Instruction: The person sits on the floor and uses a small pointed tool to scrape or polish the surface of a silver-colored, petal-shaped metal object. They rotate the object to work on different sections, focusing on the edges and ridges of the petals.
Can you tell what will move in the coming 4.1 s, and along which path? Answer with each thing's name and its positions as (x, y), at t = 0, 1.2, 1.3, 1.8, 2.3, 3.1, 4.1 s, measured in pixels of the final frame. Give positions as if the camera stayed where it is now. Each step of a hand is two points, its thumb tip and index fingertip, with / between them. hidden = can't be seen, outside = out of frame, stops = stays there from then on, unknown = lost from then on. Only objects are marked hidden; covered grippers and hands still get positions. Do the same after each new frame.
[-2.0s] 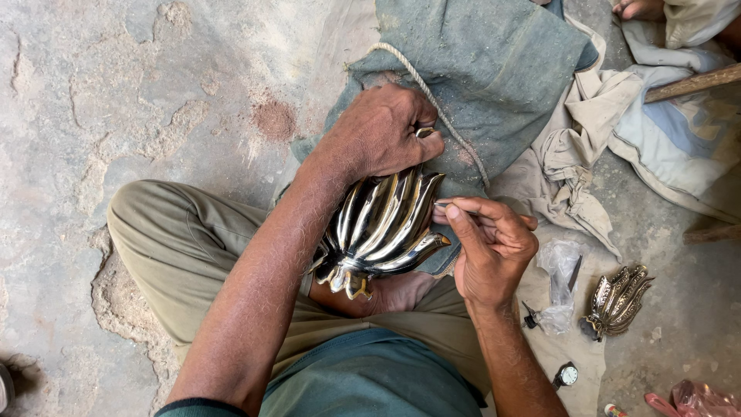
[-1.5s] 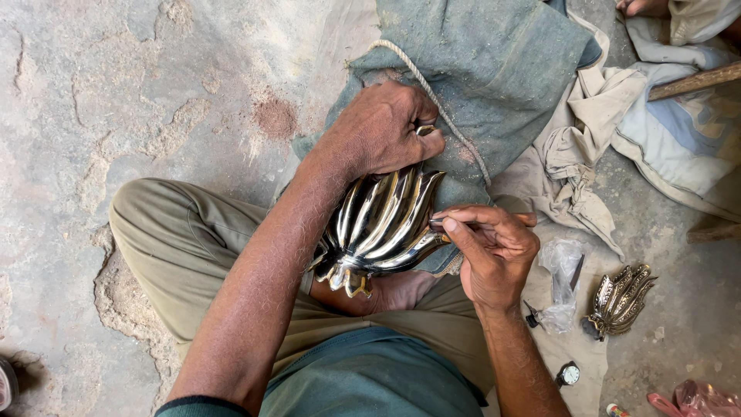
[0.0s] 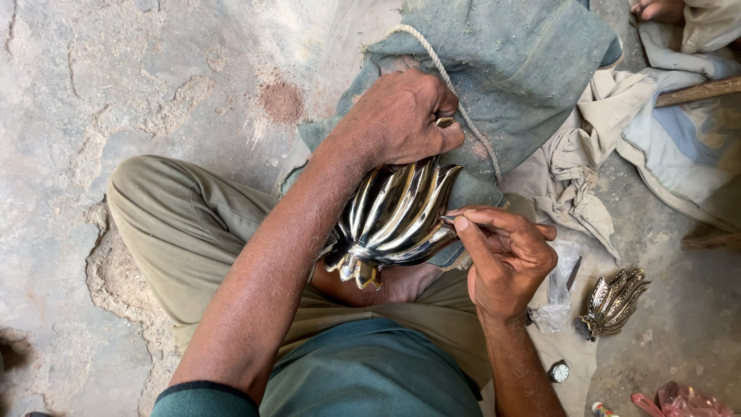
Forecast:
small pointed scraper with wooden handle: (492, 227) (488, 201) (485, 199) (481, 189) (484, 193) (487, 212) (489, 244)
left hand: (451, 132)/(435, 127) (369, 117)/(356, 118) (369, 116)/(356, 115) (367, 117)/(357, 115) (367, 116)/(356, 114) (369, 114)/(356, 116) (369, 109)/(355, 112)
right hand: (463, 221)/(473, 212) (451, 196)/(461, 180) (445, 194)/(453, 183) (440, 186)/(446, 170) (445, 191)/(446, 174) (450, 209)/(455, 197) (449, 231)/(457, 225)

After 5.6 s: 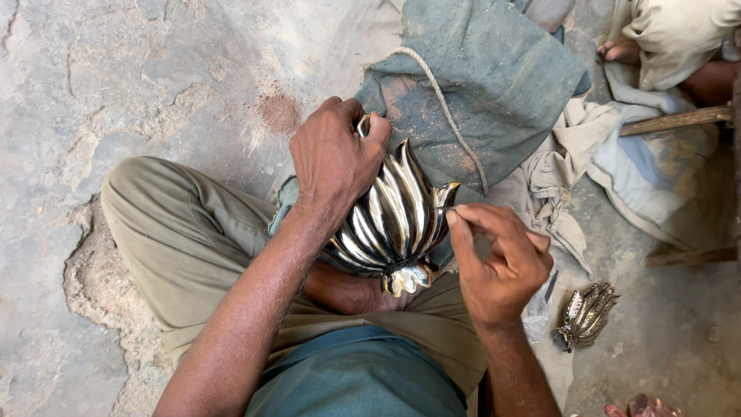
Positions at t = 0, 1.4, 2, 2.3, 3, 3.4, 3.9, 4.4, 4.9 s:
large shiny petal-shaped metal ornament: (387, 213) (390, 213) (390, 214) (389, 213) (390, 213) (390, 216) (413, 231) (408, 212) (417, 165)
small pointed scraper with wooden handle: (496, 226) (487, 208) (488, 215) (488, 224) (484, 246) (479, 264) (458, 298) (454, 281) (513, 264)
left hand: (376, 118)/(359, 121) (374, 122)/(360, 123) (374, 118)/(361, 119) (375, 119)/(360, 119) (375, 119)/(360, 118) (375, 125)/(360, 126) (506, 212)/(495, 174) (374, 247)/(336, 212) (369, 99)/(375, 105)
right hand: (455, 219)/(465, 209) (448, 204)/(454, 193) (449, 211)/(456, 198) (448, 221)/(457, 209) (445, 238)/(455, 232) (443, 249)/(450, 246) (420, 292)/(428, 288) (423, 279)/(437, 272) (481, 256)/(493, 241)

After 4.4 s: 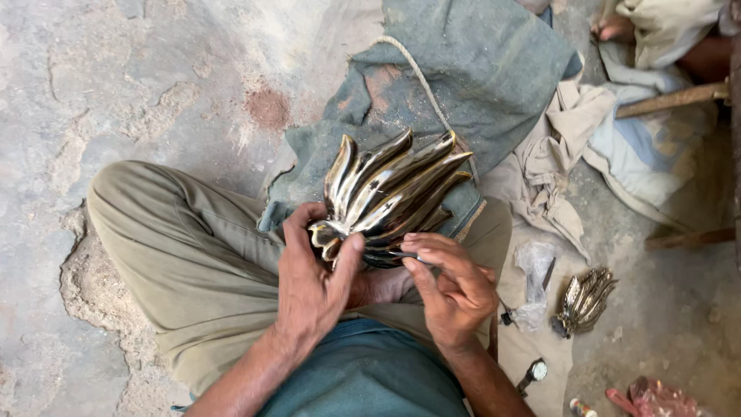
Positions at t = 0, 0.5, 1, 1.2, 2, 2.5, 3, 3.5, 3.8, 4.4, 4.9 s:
large shiny petal-shaped metal ornament: (388, 199) (398, 152) (400, 150) (398, 152) stops
small pointed scraper with wooden handle: (440, 264) (501, 244) (482, 231) (475, 229) (472, 224) (470, 225) (471, 226) (462, 224) (461, 223) (464, 226) (480, 236)
left hand: (355, 235)/(318, 204) (342, 91)/(351, 96) (356, 83)/(356, 88) (355, 83)/(357, 90) (352, 82)/(353, 92) (349, 83)/(350, 92) (349, 82)/(350, 92) (349, 85)/(350, 94) (348, 84)/(348, 92) (346, 80)/(346, 90) (323, 96)/(326, 110)
right hand: (410, 265)/(422, 256) (469, 238)/(479, 223) (443, 226)/(452, 213) (434, 223)/(444, 211) (432, 217)/(435, 203) (429, 220)/(435, 207) (431, 218)/(439, 207) (422, 216)/(427, 202) (420, 216)/(426, 202) (422, 223)/(426, 212) (439, 226)/(450, 218)

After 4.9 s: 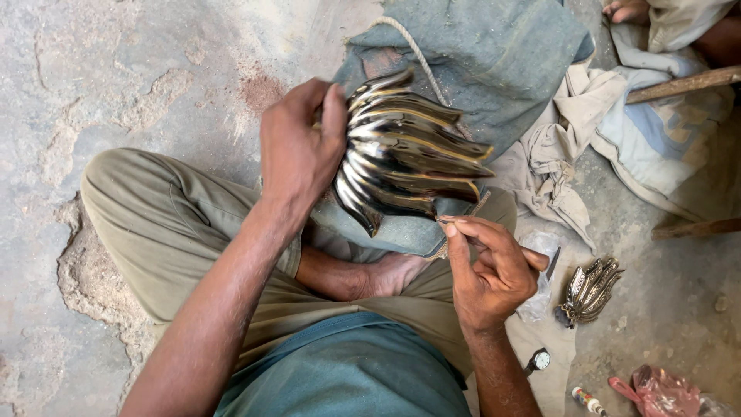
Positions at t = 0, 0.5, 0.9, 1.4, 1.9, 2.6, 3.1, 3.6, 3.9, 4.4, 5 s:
large shiny petal-shaped metal ornament: (403, 153) (400, 161) (401, 158) (400, 159) (401, 158) (400, 159) (401, 159) (389, 160) stops
small pointed scraper with wooden handle: (492, 241) (507, 234) (505, 232) (503, 230) (501, 234) (497, 230) (504, 245) (525, 220) (511, 215) (507, 211) (513, 227)
left hand: (333, 89)/(335, 104) (309, 127)/(312, 118) (307, 125)/(312, 116) (306, 125)/(317, 121) (306, 126)/(317, 122) (307, 126)/(316, 122) (308, 126)/(317, 124) (331, 92)/(345, 96) (332, 91)/(346, 93) (332, 89)/(343, 94) (335, 83)/(341, 88)
right hand: (449, 228)/(461, 222) (467, 222)/(485, 210) (463, 214)/(475, 209) (461, 213)/(473, 209) (456, 218)/(467, 219) (455, 212)/(466, 209) (464, 225)/(475, 225) (486, 215)/(500, 202) (469, 211)/(477, 202) (466, 209)/(472, 196) (470, 219)/(476, 207)

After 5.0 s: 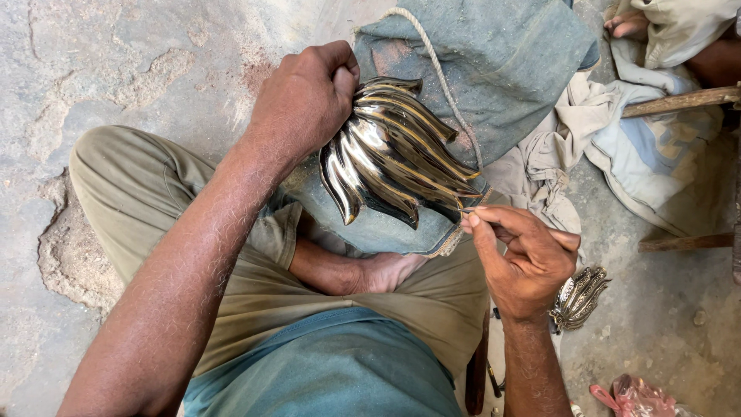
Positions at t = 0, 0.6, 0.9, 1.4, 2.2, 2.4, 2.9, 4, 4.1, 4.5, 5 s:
large shiny petal-shaped metal ornament: (390, 151) (391, 148) (391, 147) (386, 147) (386, 146) (388, 154) (383, 218) (374, 216) stops
small pointed scraper with wooden handle: (519, 227) (512, 251) (525, 238) (513, 206) (504, 254) (539, 246) (530, 201) (511, 169) (511, 170) (514, 176) (510, 182)
left hand: (344, 68)/(349, 75) (343, 68)/(350, 76) (343, 68)/(350, 77) (338, 68)/(345, 77) (338, 66)/(349, 73) (325, 84)/(336, 91) (368, 239)/(330, 189) (359, 229)/(317, 196) stops
right hand: (475, 217)/(483, 206) (472, 233)/(481, 230) (486, 222)/(496, 215) (467, 199)/(475, 189) (464, 235)/(466, 232) (507, 230)/(520, 223) (492, 189)/(507, 175) (474, 166)/(477, 153) (473, 167)/(476, 156) (468, 171)/(475, 161) (466, 176)/(473, 165)

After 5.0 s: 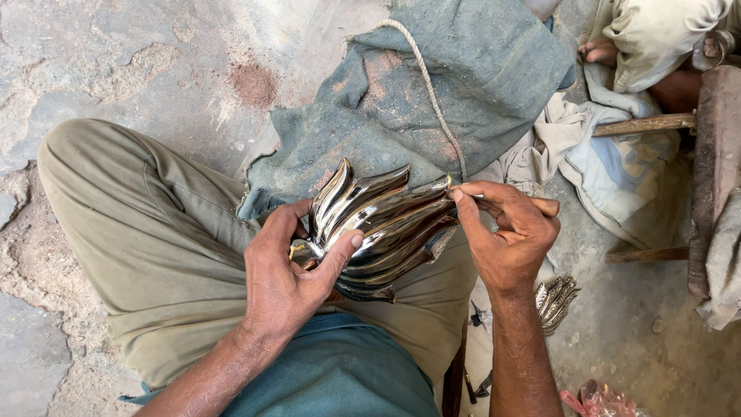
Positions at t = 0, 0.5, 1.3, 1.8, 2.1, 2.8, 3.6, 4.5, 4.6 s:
large shiny petal-shaped metal ornament: (372, 229) (371, 231) (374, 231) (370, 228) (371, 230) (367, 185) stops
small pointed scraper with wooden handle: (501, 199) (501, 208) (498, 192) (497, 207) (495, 225) (500, 237) (457, 248) (449, 254) (450, 256)
left hand: (354, 239)/(314, 209) (354, 242)/(313, 212) (357, 243)/(314, 211) (355, 240)/(311, 210) (355, 236)/(312, 201) (390, 94)/(378, 100) (413, 93)/(404, 93) (412, 92)/(398, 93) (412, 92)/(397, 93)
right hand: (459, 192)/(467, 182) (458, 197)/(469, 189) (456, 186)/(463, 176) (452, 199)/(459, 191) (457, 210)/(465, 206) (462, 233)/(474, 223) (434, 240)/(442, 232) (419, 258)/(427, 249) (420, 263)/(428, 253)

